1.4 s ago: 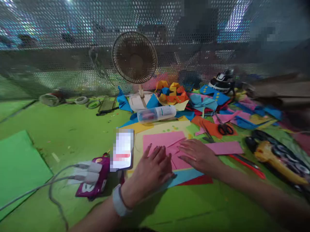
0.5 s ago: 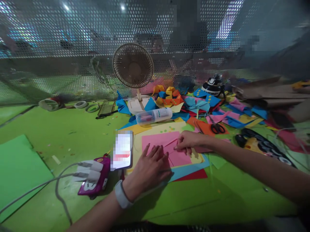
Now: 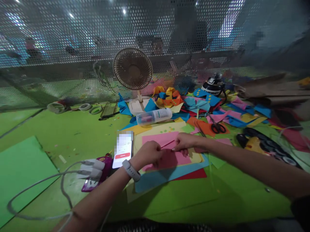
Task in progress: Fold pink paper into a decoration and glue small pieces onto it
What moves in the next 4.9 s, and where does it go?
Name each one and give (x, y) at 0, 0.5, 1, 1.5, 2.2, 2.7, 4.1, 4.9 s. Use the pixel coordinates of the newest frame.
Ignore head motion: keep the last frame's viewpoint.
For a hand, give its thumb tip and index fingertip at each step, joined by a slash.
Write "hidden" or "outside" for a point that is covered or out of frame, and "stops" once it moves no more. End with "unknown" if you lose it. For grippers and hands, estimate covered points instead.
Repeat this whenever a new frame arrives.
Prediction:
left hand: (167, 150)/(160, 159) (169, 154)/(163, 165) (160, 155)/(161, 149) (160, 165)/(162, 149) (160, 164)/(162, 148) (161, 165)/(162, 149) (162, 165)/(161, 148) (157, 159)/(159, 159)
right hand: (171, 152)/(179, 152) (170, 152)/(180, 152) (171, 154)/(180, 154) (170, 162)/(167, 157) (174, 162)/(164, 158) (170, 164)/(166, 161) (164, 153)/(167, 156) (165, 155)/(168, 161)

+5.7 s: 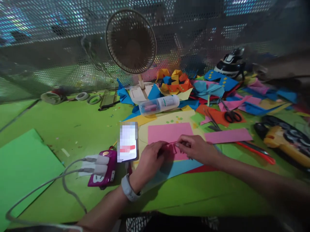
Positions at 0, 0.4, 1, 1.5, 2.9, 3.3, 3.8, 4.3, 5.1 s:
left hand: (162, 154)/(169, 147) (168, 157)/(172, 154) (166, 155)/(169, 154) (173, 164)/(174, 148) (175, 175)/(175, 147) (175, 172)/(174, 145) (175, 172)/(173, 148) (175, 173)/(174, 146) (171, 148)/(167, 158)
right hand: (177, 145)/(178, 149) (180, 148)/(178, 147) (181, 148)/(180, 149) (181, 149)/(179, 147) (184, 147)/(178, 146) (184, 147)/(178, 145) (183, 151)/(173, 149) (183, 154)/(175, 151) (184, 156)/(177, 154)

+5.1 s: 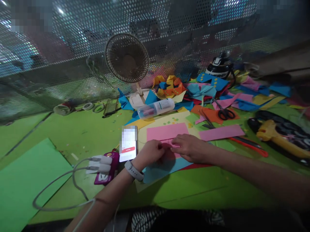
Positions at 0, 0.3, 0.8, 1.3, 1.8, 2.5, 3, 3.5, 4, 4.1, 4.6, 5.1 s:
narrow folded pink paper strip: (168, 140) (167, 139) (166, 140) (165, 140) (165, 141) (165, 138) (165, 138) (165, 137) (165, 137) (163, 139) (160, 140) (160, 140)
left hand: (167, 147)/(164, 156) (168, 150)/(163, 157) (165, 150)/(160, 158) (155, 145)/(156, 144) (160, 151)/(165, 145) (163, 153)/(168, 144) (172, 159)/(170, 145) (171, 157)/(170, 145) (168, 156)/(169, 143) (167, 155)/(167, 147) stops
right hand: (180, 153)/(173, 152) (180, 153)/(174, 152) (180, 153)/(171, 151) (178, 153)/(170, 147) (178, 143)/(172, 142) (176, 141)/(170, 141) (175, 140)/(170, 137) (176, 141)/(170, 138) (176, 141)/(169, 140) (175, 142)/(168, 142) (173, 141)/(167, 141) (173, 140)/(166, 139)

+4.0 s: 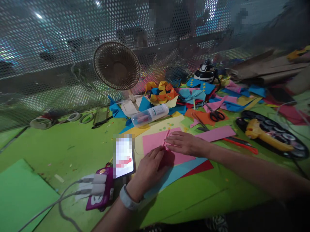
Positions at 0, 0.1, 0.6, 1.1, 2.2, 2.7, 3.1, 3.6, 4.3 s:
narrow folded pink paper strip: (164, 145) (162, 146) (159, 148) (158, 148) (163, 151) stops
left hand: (169, 165)/(168, 151) (167, 164)/(167, 155) (167, 164)/(167, 154) (167, 163)/(167, 153) (166, 162)/(169, 155) (163, 161)/(165, 154) (163, 161)/(166, 153) (164, 161)/(167, 155) (164, 165)/(169, 155)
right hand: (175, 148)/(168, 148) (174, 149)/(167, 149) (172, 148)/(165, 149) (172, 147)/(165, 146) (169, 151)/(169, 150) stops

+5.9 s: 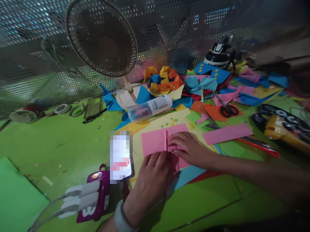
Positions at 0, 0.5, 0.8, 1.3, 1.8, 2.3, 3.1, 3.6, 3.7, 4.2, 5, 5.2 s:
narrow folded pink paper strip: (166, 151) (166, 153) (166, 154) (166, 154) (166, 156) (166, 156) (167, 157) (165, 154) (164, 154) (178, 152) stops
left hand: (177, 172)/(172, 159) (176, 172)/(171, 161) (175, 171)/(172, 162) (176, 172)/(172, 163) (168, 156)/(163, 165) (171, 156)/(163, 163) (170, 163)/(163, 161) (161, 166)/(160, 166) (160, 164)/(160, 165) (163, 159)/(164, 155) (166, 165)/(170, 157) (166, 165)/(169, 157)
right hand: (175, 150)/(169, 147) (175, 152)/(181, 153) (172, 156)/(180, 154) (175, 156)/(184, 154) (178, 155)/(183, 154) (178, 155)/(184, 153) (177, 154)/(184, 153) (170, 142)/(167, 141) (171, 143)/(165, 141) (187, 155)/(188, 157) (178, 152)/(181, 151) (175, 152)/(178, 150)

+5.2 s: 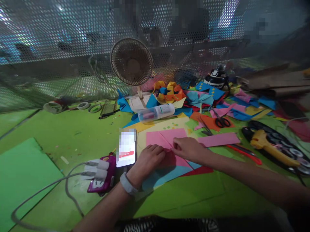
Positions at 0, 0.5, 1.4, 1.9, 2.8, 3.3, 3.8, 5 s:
left hand: (165, 158)/(168, 152) (160, 150)/(165, 147) (163, 151)/(165, 150) (163, 151)/(165, 149) (161, 148)/(163, 147) (161, 148)/(161, 148) (159, 149)/(161, 147) (164, 149)/(160, 147)
right hand: (173, 149)/(176, 148) (173, 149)/(176, 149) (172, 149)/(177, 149) (171, 149)/(177, 148) (170, 149)/(177, 149) (170, 148)/(176, 149) (168, 150)/(175, 149) (173, 153)/(178, 155)

